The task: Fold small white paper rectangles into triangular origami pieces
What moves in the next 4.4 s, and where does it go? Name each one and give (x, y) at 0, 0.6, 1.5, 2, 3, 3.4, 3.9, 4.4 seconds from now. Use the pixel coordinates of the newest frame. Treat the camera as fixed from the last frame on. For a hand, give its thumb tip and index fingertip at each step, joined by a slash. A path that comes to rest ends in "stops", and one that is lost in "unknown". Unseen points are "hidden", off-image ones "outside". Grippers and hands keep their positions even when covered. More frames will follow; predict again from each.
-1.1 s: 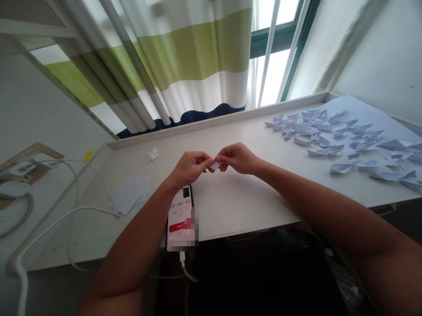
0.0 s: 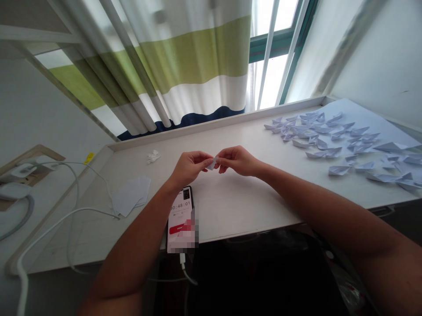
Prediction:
small folded white paper: (212, 164) (216, 162) (209, 151) (210, 155) (205, 156) (206, 155) (211, 145) (211, 146)
left hand: (216, 161)/(215, 160) (217, 162)/(215, 160) (212, 150)/(211, 149) (215, 155)/(213, 154) (215, 155)/(210, 150) (216, 157)/(208, 156) (208, 151)/(204, 150) (208, 149)/(204, 146)
right hand: (212, 163)/(214, 165) (211, 160)/(215, 163) (216, 153)/(214, 152) (214, 155)/(216, 157) (212, 158)/(212, 158) (211, 160)/(215, 161) (216, 148)/(220, 149) (215, 150)/(221, 151)

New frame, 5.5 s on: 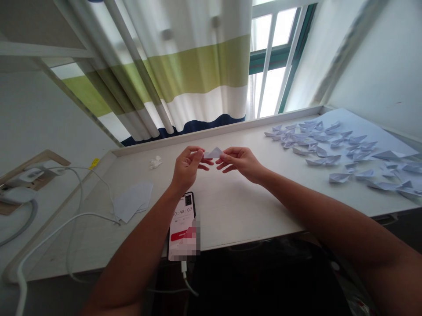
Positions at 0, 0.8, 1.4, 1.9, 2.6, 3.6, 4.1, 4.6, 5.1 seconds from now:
small folded white paper: (214, 154) (214, 157) (214, 160) (214, 164) (217, 166) (218, 162) (219, 162) (216, 161) (212, 160)
left hand: (205, 149)/(206, 152) (212, 157)/(210, 158) (217, 164)/(215, 166) (218, 166)/(215, 170) (222, 168)/(219, 173) (221, 168)/(217, 158) (220, 169)/(221, 155) (214, 164)/(214, 156) (213, 159)/(213, 157)
right hand: (218, 155)/(218, 158) (218, 157)/(218, 161) (217, 160)/(218, 164) (214, 164)/(218, 170) (214, 168)/(220, 174) (215, 165)/(217, 165) (218, 166)/(216, 164) (215, 164)/(216, 157) (217, 165)/(213, 161)

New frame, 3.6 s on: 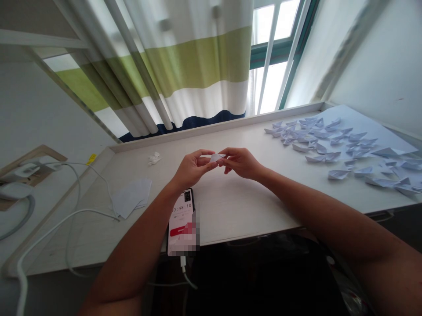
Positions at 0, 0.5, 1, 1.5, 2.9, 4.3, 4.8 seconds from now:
left hand: (220, 164)/(217, 154) (219, 165)/(220, 151) (214, 160)/(214, 152) (212, 155)/(212, 153) (212, 157)/(216, 152) (223, 166)/(220, 169) (214, 155)/(215, 158)

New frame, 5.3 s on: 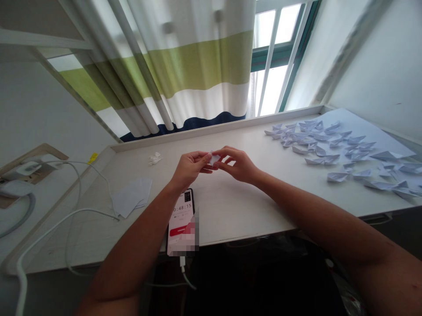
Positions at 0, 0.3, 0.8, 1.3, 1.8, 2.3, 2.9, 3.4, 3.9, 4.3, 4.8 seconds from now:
left hand: (215, 153)/(215, 156) (217, 158)/(215, 150) (215, 154)/(216, 157) (213, 153)/(216, 157) (217, 162)/(218, 150) (219, 162)/(219, 151) (217, 156)/(217, 160) (214, 153)/(218, 160) (218, 158)/(215, 153) stops
right hand: (213, 165)/(210, 158) (215, 161)/(212, 154) (214, 164)/(209, 156) (213, 164)/(209, 157) (217, 159)/(209, 152) (216, 159)/(209, 153) (214, 165)/(210, 158) (214, 162)/(212, 158) (217, 155)/(214, 155) stops

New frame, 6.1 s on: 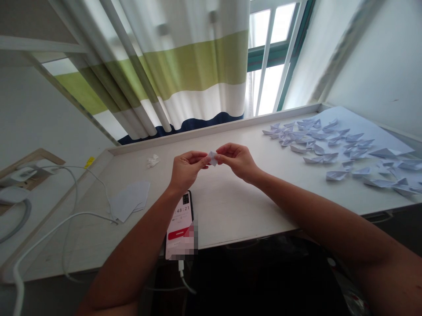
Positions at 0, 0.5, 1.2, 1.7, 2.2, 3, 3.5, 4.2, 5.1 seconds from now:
small folded white paper: (213, 158) (215, 160) (218, 166) (215, 155) (209, 158) (215, 159) (216, 160) (212, 158) (215, 160)
left hand: (215, 157)/(208, 156) (217, 159)/(216, 161) (221, 164)/(220, 167) (216, 157)/(210, 155) (209, 155)/(207, 153) (219, 168)/(216, 159) (218, 162)/(210, 156) (217, 159)/(215, 162) (219, 163)/(215, 160)
right hand: (213, 157)/(216, 154) (213, 156)/(214, 161) (211, 161)/(215, 165) (213, 155)/(219, 159) (214, 170)/(204, 160) (212, 160)/(216, 161) (211, 161)/(214, 159) (213, 158)/(215, 160) (210, 158)/(222, 167)

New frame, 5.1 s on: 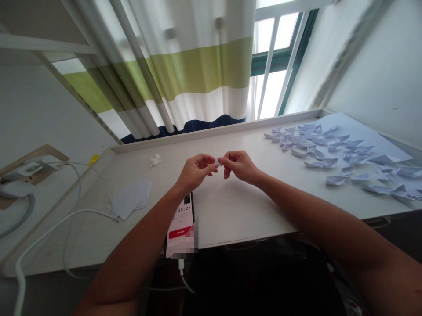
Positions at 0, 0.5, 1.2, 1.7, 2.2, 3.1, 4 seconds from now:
right hand: (213, 159)/(224, 168) (213, 164)/(219, 166) (214, 161)/(215, 159) (212, 170)/(212, 170) (213, 164)/(211, 161) (213, 162)/(212, 163) (216, 163)/(216, 164)

